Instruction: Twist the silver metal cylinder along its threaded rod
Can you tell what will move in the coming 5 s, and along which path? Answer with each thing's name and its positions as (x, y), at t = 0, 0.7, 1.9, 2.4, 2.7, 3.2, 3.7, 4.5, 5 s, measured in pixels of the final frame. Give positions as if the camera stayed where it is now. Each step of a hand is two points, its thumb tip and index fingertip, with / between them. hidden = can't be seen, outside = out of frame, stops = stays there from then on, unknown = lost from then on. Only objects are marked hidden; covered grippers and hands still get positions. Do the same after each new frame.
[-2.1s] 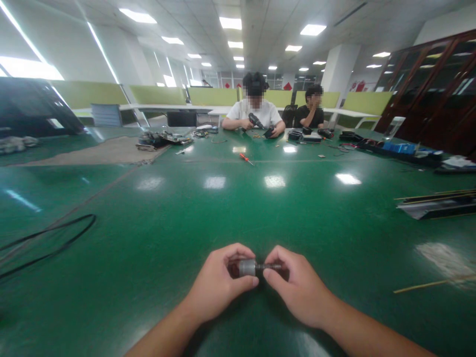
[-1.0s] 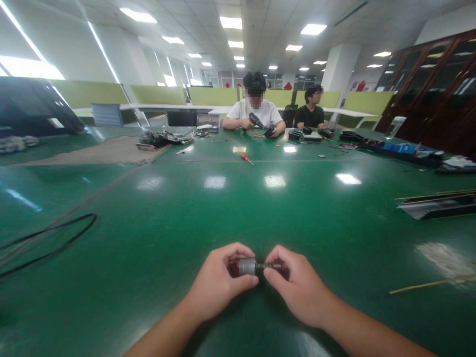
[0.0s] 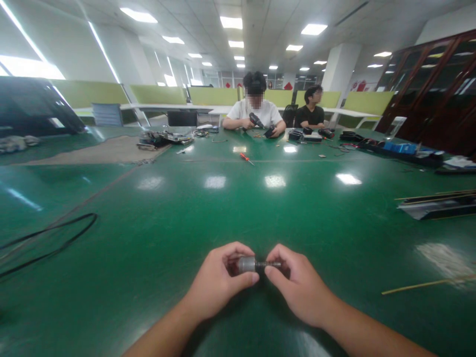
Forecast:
left hand: (259, 277)/(255, 262) (260, 273)/(255, 259) (259, 272)/(254, 259) (260, 271)/(254, 258) (259, 270)/(253, 258) (258, 270)/(252, 258) (257, 268)/(252, 256) stops
right hand: (269, 269)/(269, 273) (269, 267)/(269, 272) (269, 266)/(271, 273) (270, 265)/(271, 272) (270, 264)/(271, 272) (271, 263)/(273, 272) (270, 263)/(273, 272) (272, 260)/(276, 275) (272, 258)/(274, 275)

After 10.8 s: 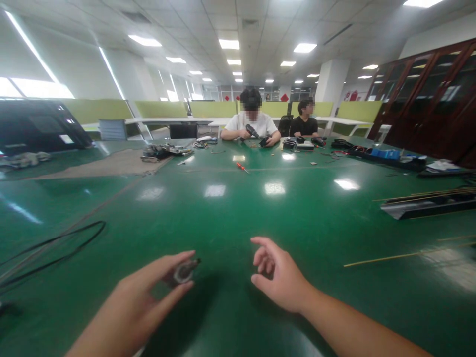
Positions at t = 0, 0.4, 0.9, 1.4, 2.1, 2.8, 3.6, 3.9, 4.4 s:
silver metal cylinder with threaded rod: (186, 270) (242, 278) (244, 271) (244, 269) stops
left hand: (189, 288)/(192, 262) (240, 286)/(247, 274) (243, 282)/(247, 269) (242, 281)/(246, 266) (243, 280)/(247, 266) stops
right hand: (256, 280)/(250, 244) (259, 278)/(250, 262) (256, 279)/(253, 271) stops

